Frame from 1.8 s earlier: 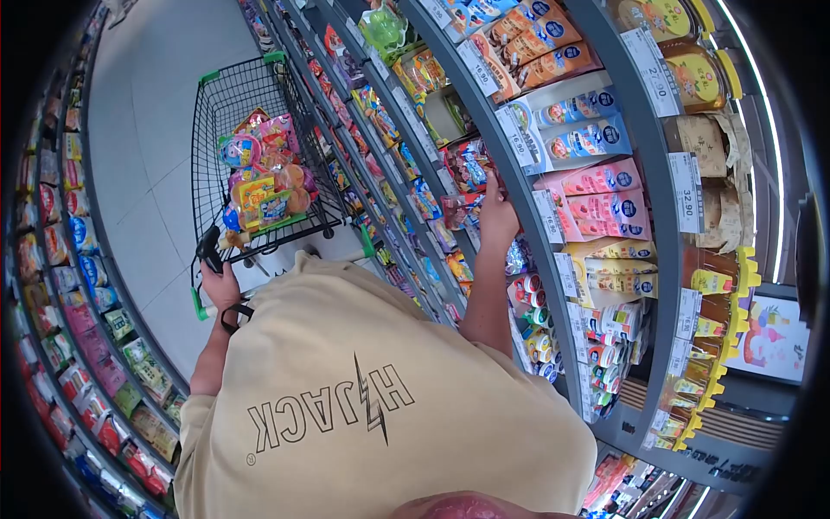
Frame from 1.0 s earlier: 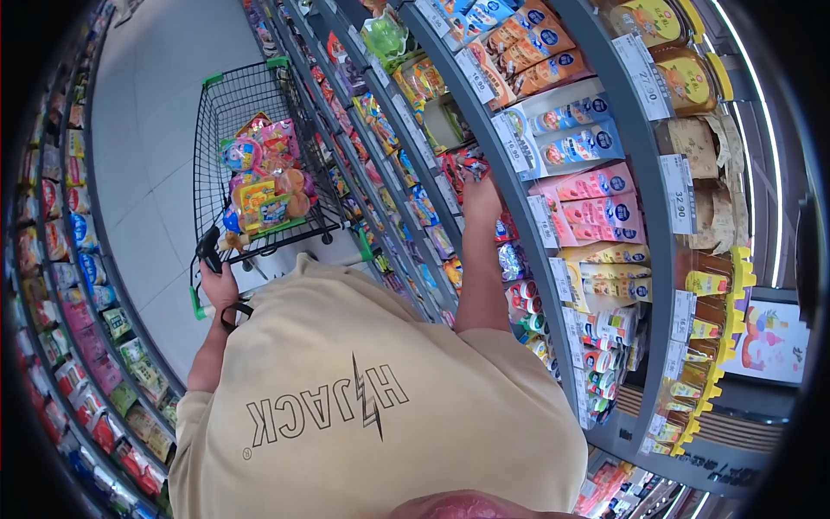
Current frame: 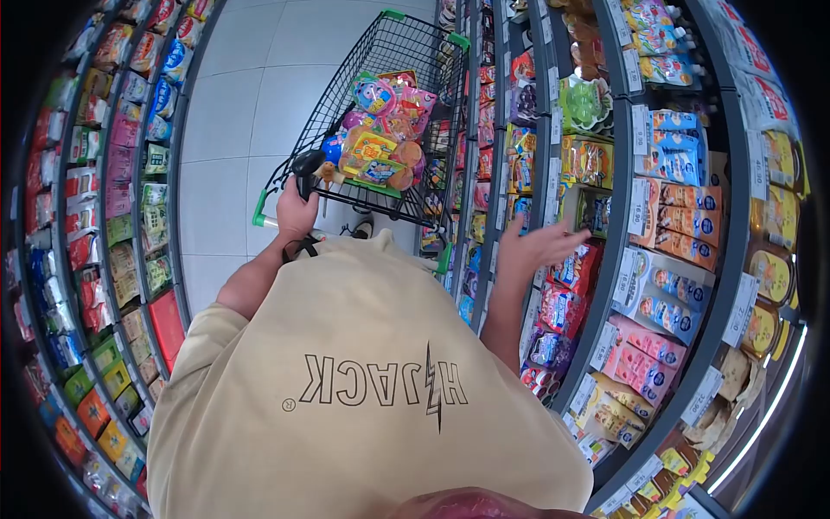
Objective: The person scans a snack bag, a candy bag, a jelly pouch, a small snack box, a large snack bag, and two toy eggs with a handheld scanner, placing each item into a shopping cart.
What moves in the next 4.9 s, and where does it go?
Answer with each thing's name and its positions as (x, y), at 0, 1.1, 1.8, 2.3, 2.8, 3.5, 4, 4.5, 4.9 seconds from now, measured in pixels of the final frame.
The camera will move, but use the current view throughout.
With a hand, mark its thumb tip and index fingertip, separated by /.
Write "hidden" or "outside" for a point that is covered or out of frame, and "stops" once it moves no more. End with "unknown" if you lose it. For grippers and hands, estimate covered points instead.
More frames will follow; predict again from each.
black wire shopping cart with green corners: (383, 130) (408, 122) (401, 125) (392, 119) (371, 102) (367, 95) (380, 94) (390, 70) (386, 46)
black handheld barcode scanner: (306, 169) (308, 167) (309, 162) (307, 161) (303, 159) (282, 142) (278, 121) (286, 96) (295, 75)
green and blue snack bag: hidden (529, 183) (573, 206) (581, 210) stops
yellow snack packet: (370, 156) (370, 156) (370, 156) (370, 156) (363, 145) (372, 146) (575, 169) (591, 158) (582, 156)
left hand: (313, 192)/(302, 179) (313, 193)/(301, 175) (315, 188)/(305, 172) (313, 184)/(304, 166) (308, 182)/(301, 170) (284, 168)/(280, 153) (280, 145)/(274, 129) (288, 117)/(285, 106) (295, 92)/(288, 80)
right hand: (526, 215)/(574, 215) (549, 208)/(551, 205) (604, 225)/(606, 228) (593, 218)/(600, 219) (374, 143)/(386, 122) (389, 152)/(394, 148) (594, 187)/(594, 186) (610, 171)/(618, 176) (608, 168)/(617, 174)

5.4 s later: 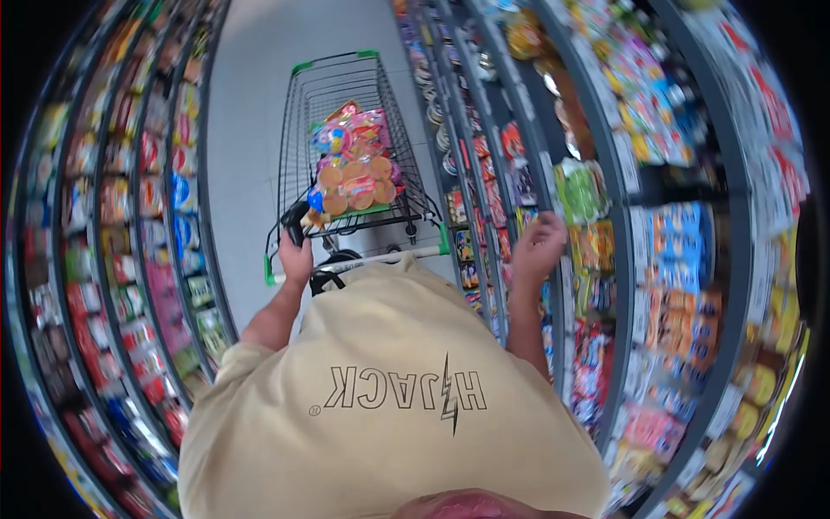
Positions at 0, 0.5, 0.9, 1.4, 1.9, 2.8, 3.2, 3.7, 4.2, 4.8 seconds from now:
black wire shopping cart with green corners: (350, 156) (317, 136) (306, 120) (304, 117) (305, 110) (312, 89) (318, 84) (323, 86) (328, 82) (332, 85)
black handheld barcode scanner: (294, 219) (286, 209) (291, 203) (277, 196) (268, 182) (256, 141) (258, 135) (261, 139) (267, 138) (269, 138)
pack of orange jelly cups: (357, 183) (357, 183) (360, 191) (351, 188) (345, 180) (538, 80) (553, 95) (552, 115) stops
left hand: (306, 240)/(295, 228) (297, 225)/(286, 217) (299, 220)/(287, 209) (282, 212)/(274, 204) (273, 199)/(266, 190) (263, 157)/(256, 149) (264, 152)/(256, 141) (267, 157)/(258, 147) (271, 155)/(264, 148) (273, 155)/(264, 145)
right hand: (532, 221)/(542, 219) (366, 184)/(366, 174) (342, 164)/(333, 141) (344, 160)/(335, 141) (332, 157)/(332, 141) (522, 77)/(544, 56) (543, 99)/(566, 90) (579, 101)/(590, 102) (571, 109)/(585, 111) (578, 94)/(591, 96)

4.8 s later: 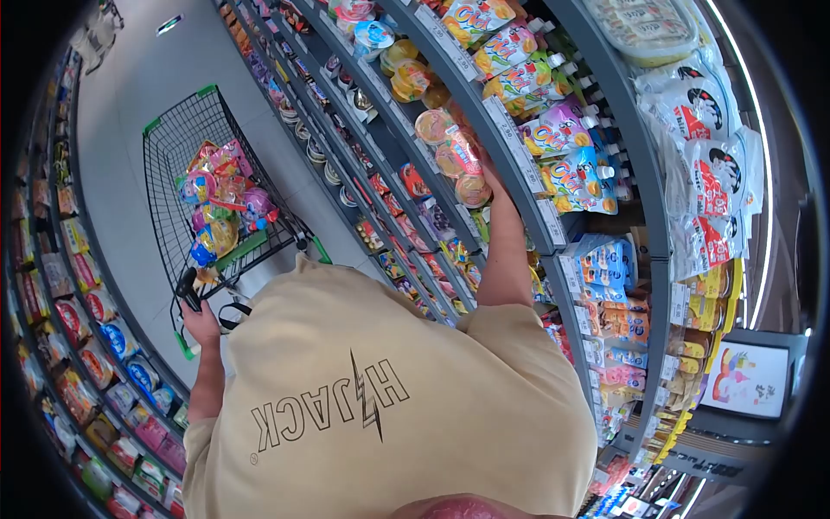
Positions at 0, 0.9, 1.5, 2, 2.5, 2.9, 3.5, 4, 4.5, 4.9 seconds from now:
black wire shopping cart with green corners: (218, 197) (207, 199) (190, 208) (183, 190) (191, 184) (191, 185) (183, 187) (172, 172) (179, 138) (173, 97)
black handheld barcode scanner: (188, 287) (191, 282) (184, 286) (187, 282) (193, 284) (192, 286) (164, 268) (150, 252) (146, 224) (135, 170)
red-edged bag of orange jellies: (227, 178) (227, 178) (227, 178) (227, 178) (229, 183) (215, 173) (161, 101) (210, 144) (230, 93) (250, 49)
left hand: (203, 302)/(188, 295) (206, 293)/(193, 291) (200, 293)/(191, 293) (199, 293)/(192, 289) (205, 296)/(199, 296) (204, 298)/(199, 297) (176, 280)/(169, 277) (163, 265)/(153, 259) (156, 236)/(147, 232) (144, 181)/(138, 181)
right hand: (485, 140)/(495, 132) (329, 211)/(331, 186) (235, 256)/(234, 245) (236, 231)/(243, 231) (241, 187)/(244, 195) (223, 167)/(223, 165) (149, 120)/(165, 86) (200, 167)/(215, 132) (230, 91)/(233, 82) (269, 30)/(261, 31)

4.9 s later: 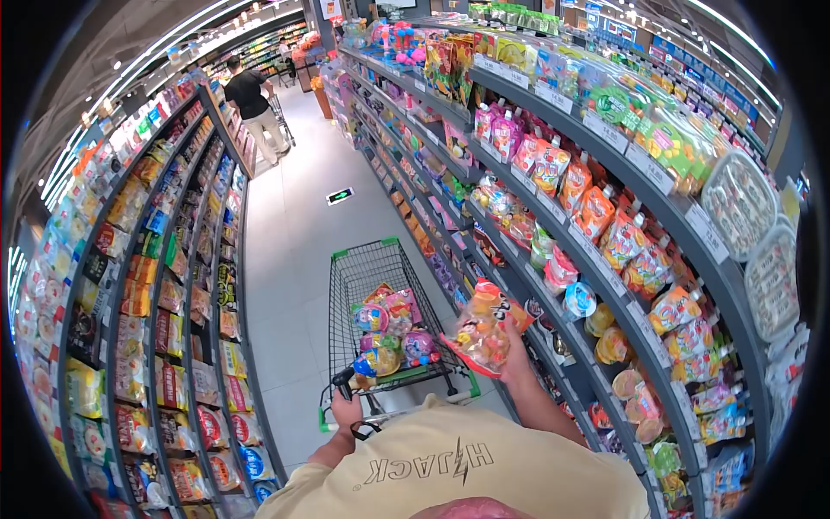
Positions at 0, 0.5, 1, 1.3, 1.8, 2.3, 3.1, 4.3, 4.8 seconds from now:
black wire shopping cart with green corners: (385, 324) (376, 293) (370, 260) (363, 247) (367, 237) (373, 242) (374, 245) (332, 237) (340, 230)
black handheld barcode scanner: (344, 381) (335, 349) (323, 305) (320, 283) (329, 275) (334, 285) (340, 289) (316, 278) (320, 278)
red-edged bag of orange jellies: (485, 330) (482, 293) (485, 220) (505, 211) (509, 211) (509, 216) (505, 208) (521, 223) (521, 223)
red-edged bag of pastel jellies: hidden hidden hidden hidden hidden hidden hidden (344, 231) (363, 231)
left hand: (354, 395)/(346, 392) (346, 362)/(338, 358) (329, 319)/(322, 313) (326, 295)/(321, 291) (335, 286)/(328, 282) (341, 295)/(334, 290) (345, 300)/(337, 293) (320, 286)/(315, 283) (322, 284)/(317, 283)
right hand: (506, 319)/(493, 311) (494, 282)/(489, 276) (470, 220)/(483, 216) (498, 200)/(513, 198) (498, 202)/(521, 192) (503, 216)/(527, 198) (493, 220)/(512, 196) (387, 233)/(398, 219) (368, 246)/(375, 243)

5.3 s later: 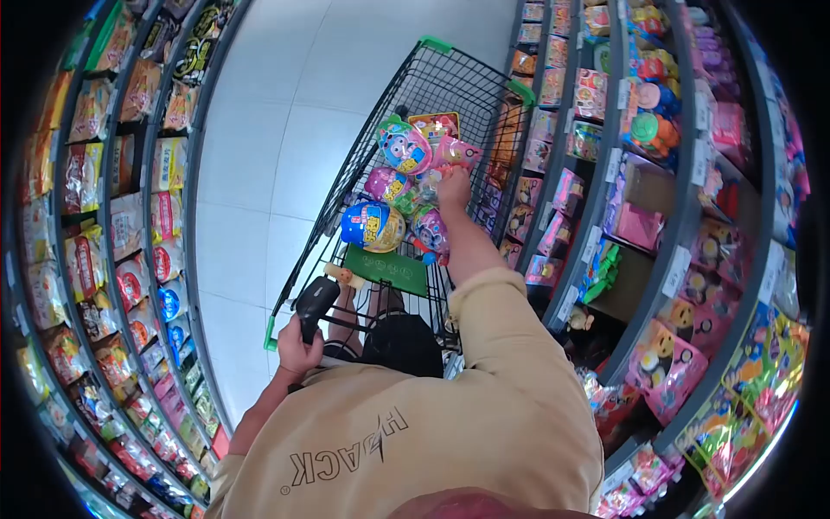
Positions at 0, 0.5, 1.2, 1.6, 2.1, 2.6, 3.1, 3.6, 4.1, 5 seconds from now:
black wire shopping cart with green corners: (412, 179) (430, 233) (425, 282) (433, 290) (433, 285) (427, 289) (426, 296) (429, 271) (438, 289) (444, 269)
black handheld barcode scanner: (314, 305) (314, 303) (314, 314) (316, 319) (317, 317) (316, 314) (316, 317) (319, 301) (320, 306) (324, 292)
red-edged bag of pastel jellies: (438, 175) (685, 498) (525, 461) (585, 444) (595, 420) (596, 420) (592, 415) stops
left hand: (317, 333)/(309, 317) (317, 329)/(310, 307) (314, 335)/(309, 316) (314, 339)/(311, 322) (314, 337)/(310, 321) (316, 334)/(311, 317) (317, 336)/(312, 320) (316, 322)/(312, 306) (320, 326)/(315, 309) (326, 312)/(317, 296)
right hand: (448, 170)/(451, 172) (592, 503)/(683, 407) (524, 453)/(528, 434) (589, 441)/(602, 436) (593, 422)/(596, 428) (584, 423)/(591, 435) (542, 429)/(565, 431) (424, 380)/(458, 364) (427, 380)/(437, 369) (434, 369)/(444, 358)

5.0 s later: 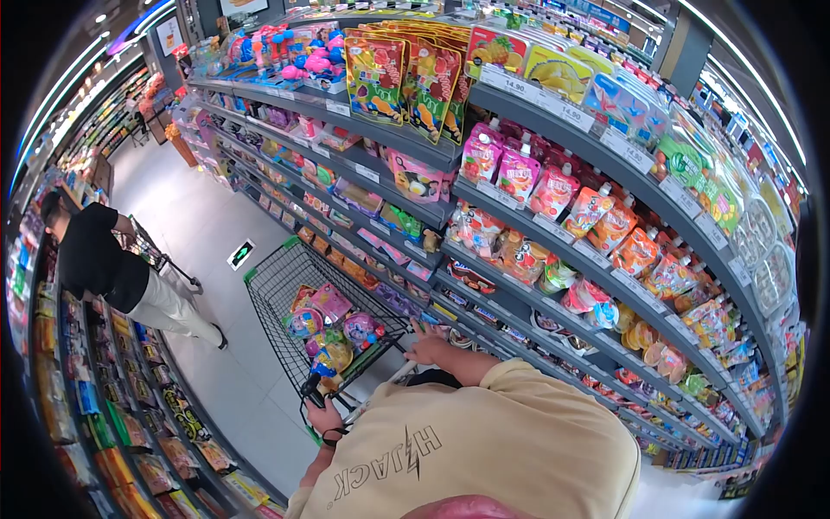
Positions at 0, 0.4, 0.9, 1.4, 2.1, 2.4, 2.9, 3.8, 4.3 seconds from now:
black wire shopping cart with green corners: (324, 320) (319, 315) (318, 312) (315, 301) (313, 287) (306, 283) (290, 285) (276, 274) (281, 274)
black handheld barcode scanner: (313, 391) (309, 388) (307, 382) (304, 374) (300, 359) (297, 353) (283, 349) (274, 346) (271, 346)
left hand: (326, 399)/(315, 398) (324, 394)/(314, 394) (323, 391)/(313, 391) (318, 381)/(308, 378) (313, 367)/(304, 366) (308, 360)/(298, 360) (293, 354)/(286, 355) (283, 354)/(274, 352) (282, 352)/(276, 349)
right hand: (407, 356)/(414, 350) (404, 353)/(411, 346) (402, 348)/(409, 342) (396, 337)/(403, 332) (387, 317)/(395, 314) (382, 312)/(389, 308) (368, 312)/(371, 302) (319, 277)/(321, 270) (331, 281)/(332, 280)

